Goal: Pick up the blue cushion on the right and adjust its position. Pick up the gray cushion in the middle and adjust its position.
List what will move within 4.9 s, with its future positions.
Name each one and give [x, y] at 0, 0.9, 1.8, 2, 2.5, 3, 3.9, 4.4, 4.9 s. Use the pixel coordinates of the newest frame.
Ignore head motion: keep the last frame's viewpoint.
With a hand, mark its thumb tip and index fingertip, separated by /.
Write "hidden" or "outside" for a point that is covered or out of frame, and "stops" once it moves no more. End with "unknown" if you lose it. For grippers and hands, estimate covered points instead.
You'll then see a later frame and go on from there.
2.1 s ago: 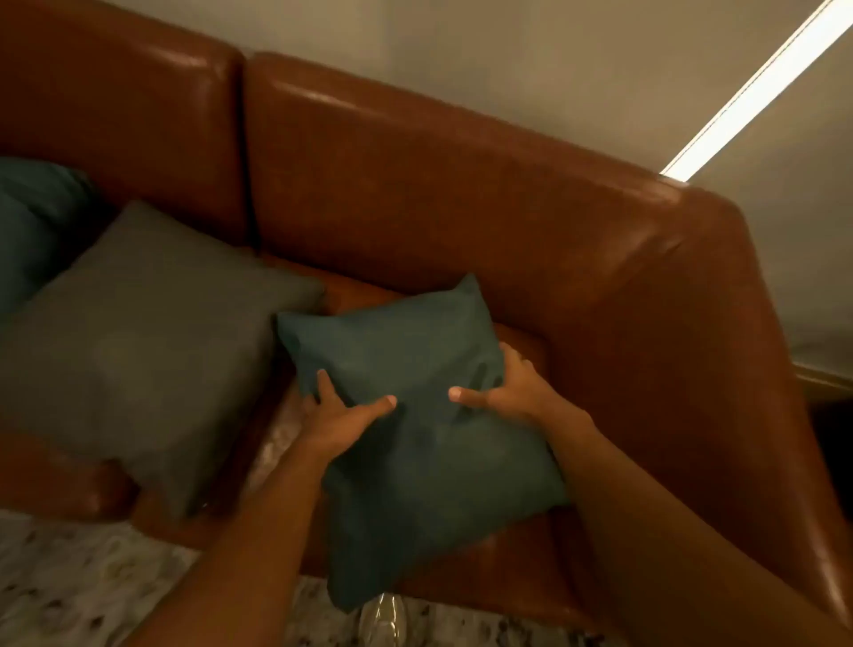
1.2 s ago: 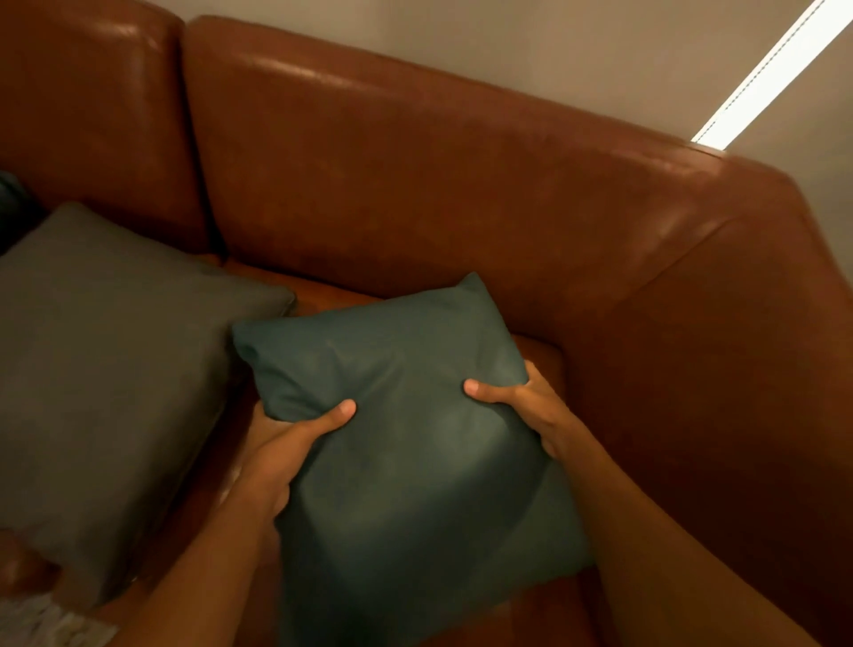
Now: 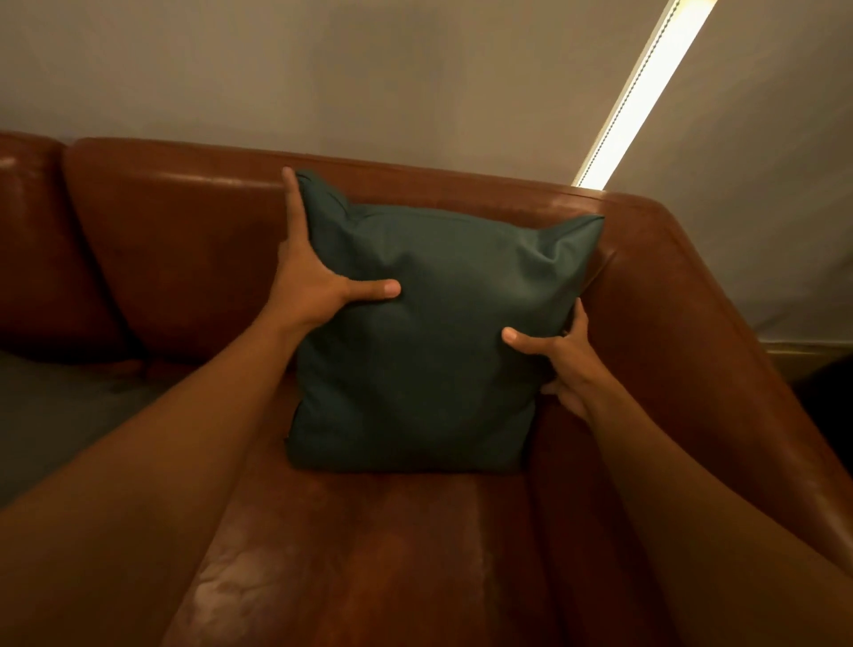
gray square cushion: [53, 427] [53, 427] [53, 427] [53, 427] [53, 427] [53, 427] [53, 427] [3, 519] [5, 535]
left hand: [404, 285]/[283, 174] [328, 258]/[293, 244] [330, 262]/[288, 238] [322, 302]/[277, 260] [109, 312]/[97, 246] outside outside outside outside
right hand: [495, 339]/[559, 291] [521, 274]/[560, 260] [535, 259]/[602, 237] [498, 288]/[557, 245] [355, 289]/[425, 219] outside outside/[2, 473] outside/[134, 437] outside/[126, 447]

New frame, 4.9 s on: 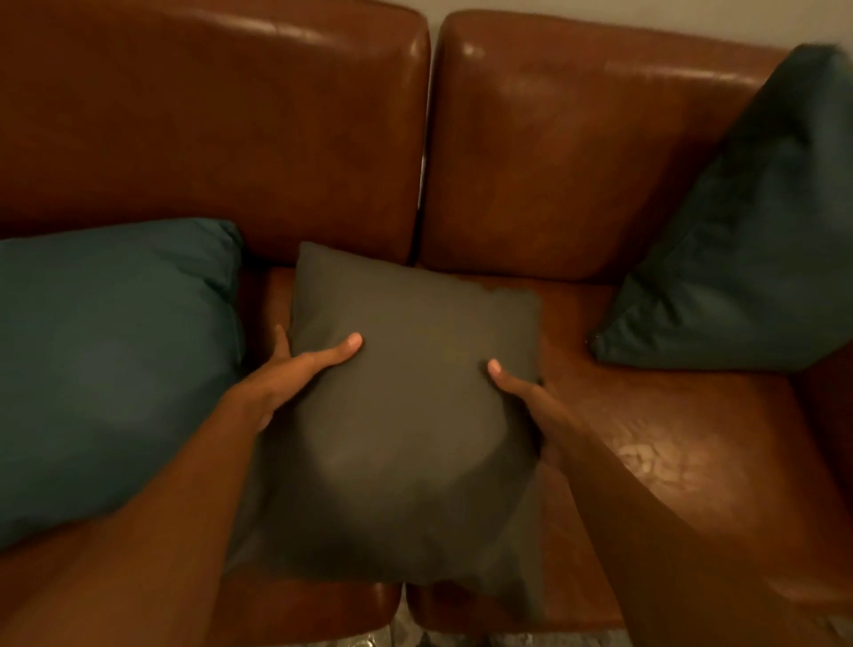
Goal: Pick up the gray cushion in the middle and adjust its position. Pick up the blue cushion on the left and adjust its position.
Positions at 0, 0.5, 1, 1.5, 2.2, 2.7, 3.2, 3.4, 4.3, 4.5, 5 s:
gray square cushion: [407, 420] [433, 295] [432, 199] [441, 202] [445, 205] [440, 204] [435, 219] [433, 218] [467, 212] stops
left hand: [361, 340]/[288, 325] [371, 260]/[317, 233] [366, 135]/[291, 118] [370, 93]/[275, 53] [447, 273]/[459, 112] [459, 211]/[443, 80] [351, 115]/[305, 88] [337, 99]/[281, 74] [197, 262]/[129, 160] [11, 312]/outside outside
right hand: [482, 364]/[500, 347] [532, 262]/[558, 238] [555, 152]/[618, 122] [611, 107]/[662, 96] [485, 252]/[530, 99] [509, 177]/[550, 69] [575, 128]/[598, 121] [574, 124]/[602, 111] [385, 232]/[429, 104] [249, 272]/[307, 129] outside

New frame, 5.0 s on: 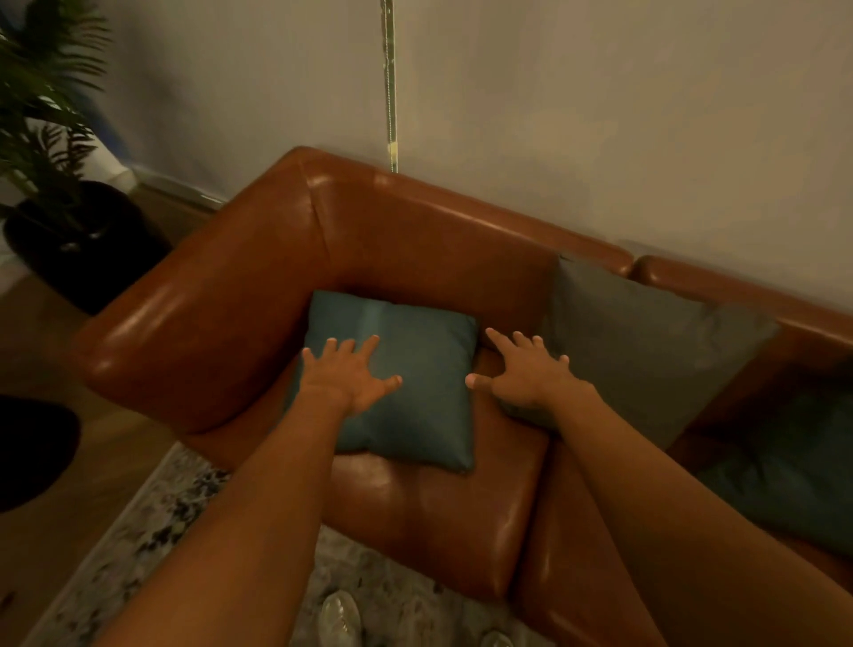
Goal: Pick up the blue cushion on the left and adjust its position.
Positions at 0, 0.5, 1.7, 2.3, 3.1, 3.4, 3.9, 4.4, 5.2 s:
blue square cushion: [386, 376] [386, 376] [379, 390] [378, 381] [397, 286] [399, 288] [402, 288] [405, 260] [408, 268]
left hand: [402, 374]/[373, 332] [357, 384]/[333, 346] [387, 384]/[336, 374] [358, 357]/[295, 362] [374, 300]/[371, 228] [377, 300]/[369, 233] [365, 276]/[320, 245] [362, 242]/[323, 201] [380, 315]/[392, 236]
right hand: [464, 377]/[489, 325] [392, 367]/[417, 318] [357, 334]/[369, 304] [369, 328]/[379, 309] [415, 270]/[470, 257] [413, 287]/[459, 247] [427, 277]/[484, 276] [434, 244]/[480, 243] [401, 311]/[418, 243]

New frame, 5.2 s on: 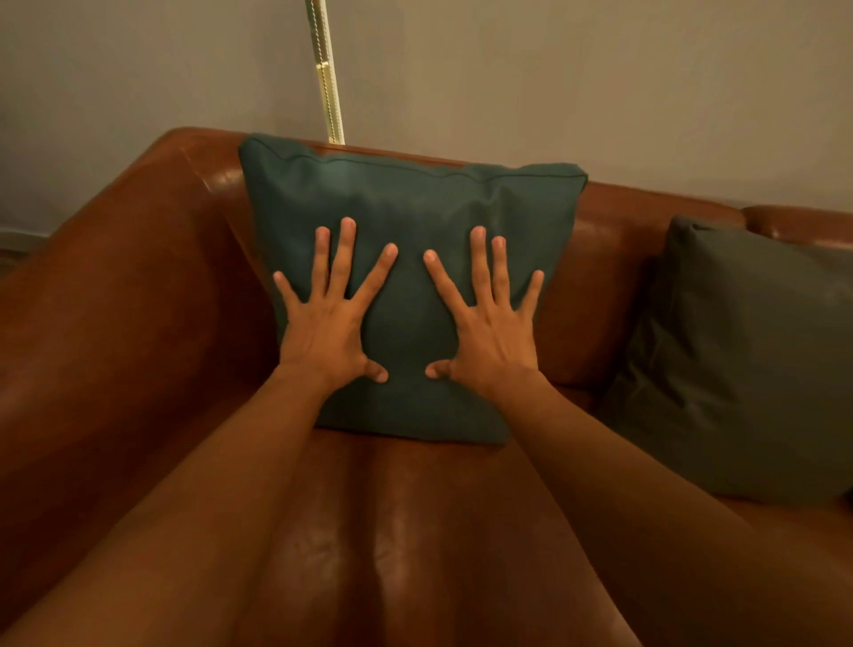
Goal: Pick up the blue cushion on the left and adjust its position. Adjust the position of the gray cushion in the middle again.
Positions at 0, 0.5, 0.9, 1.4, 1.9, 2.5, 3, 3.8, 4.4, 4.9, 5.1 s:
blue square cushion: [411, 293] [409, 304] [416, 303] [413, 301] [378, 292] [416, 296] [438, 296] [436, 296] [426, 300] [389, 297] [389, 297]
left hand: [392, 390]/[387, 246] [391, 359]/[381, 229] [387, 359]/[384, 240] [325, 276]/[271, 202] [272, 272]/[255, 212] [318, 270]/[301, 205] [348, 269]/[299, 188] [385, 354]/[387, 228] [443, 368]/[432, 230] [584, 350]/[590, 235] [694, 384]/[686, 262]
right hand: [424, 373]/[438, 249] [419, 355]/[431, 242] [418, 354]/[430, 241] [447, 288]/[565, 227] [426, 256]/[472, 225] [485, 277]/[524, 248] [520, 259]/[571, 229] [413, 359]/[474, 245] [492, 367]/[528, 248] [633, 372]/[696, 251] [717, 391]/[798, 272]

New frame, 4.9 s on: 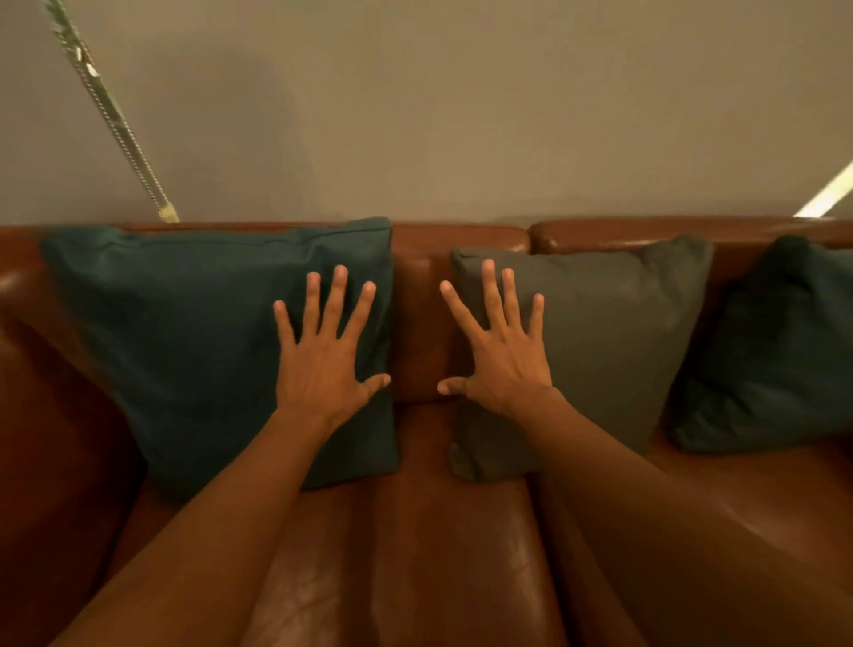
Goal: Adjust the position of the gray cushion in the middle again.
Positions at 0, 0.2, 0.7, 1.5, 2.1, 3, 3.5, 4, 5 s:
gray square cushion: [576, 358] [576, 358] [548, 351] [536, 339] [530, 348] [525, 337] [523, 340] [524, 335] [521, 347]
left hand: [393, 376]/[364, 279] [482, 384]/[448, 286] [563, 360]/[458, 291] [551, 362]/[492, 306] [548, 356]/[449, 294] [554, 413]/[550, 308] [547, 405]/[545, 306] [564, 405]/[554, 303] [603, 366]/[586, 281]
right hand: [435, 385]/[451, 278] [503, 385]/[528, 280] [633, 362]/[705, 280] [637, 358]/[653, 302] [629, 348]/[668, 287] [567, 399]/[594, 296] [557, 391]/[584, 293] [570, 386]/[591, 289] [670, 375]/[688, 298]

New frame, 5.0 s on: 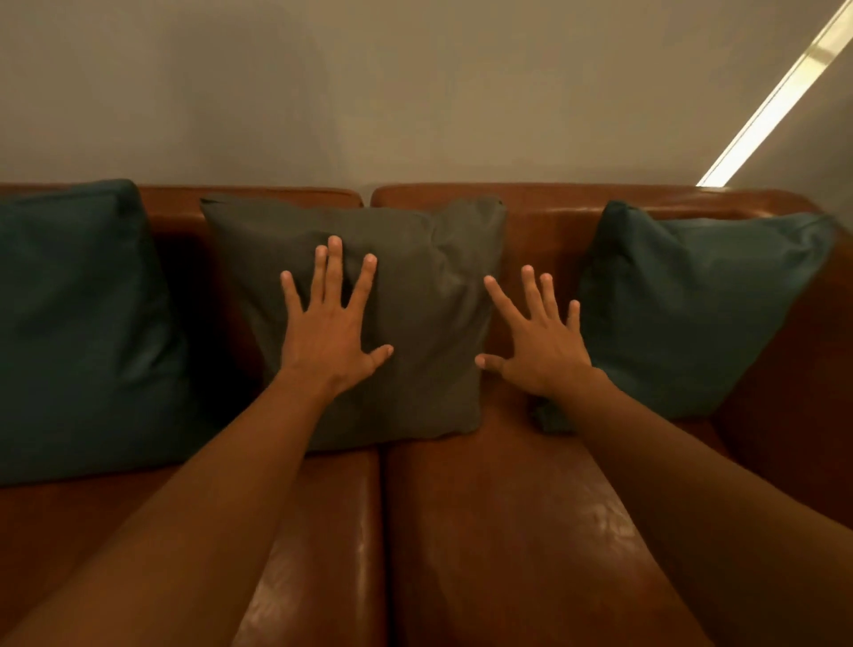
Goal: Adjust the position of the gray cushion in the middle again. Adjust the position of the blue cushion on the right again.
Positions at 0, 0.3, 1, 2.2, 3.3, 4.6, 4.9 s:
blue square cushion: [673, 317] [673, 317] [650, 320] [646, 306] [627, 304] [625, 308] [627, 300]
left hand: [395, 344]/[365, 249] [464, 339]/[425, 249] [719, 329]/[607, 265] [707, 305]/[611, 247] [666, 366]/[689, 269] [675, 283]/[571, 250] [670, 283]/[602, 245]
right hand: [472, 353]/[492, 270] [536, 347]/[546, 270] [767, 304]/[817, 252] [769, 302]/[777, 256] [691, 330]/[738, 245] [758, 263]/[752, 254] [757, 262]/[755, 245]

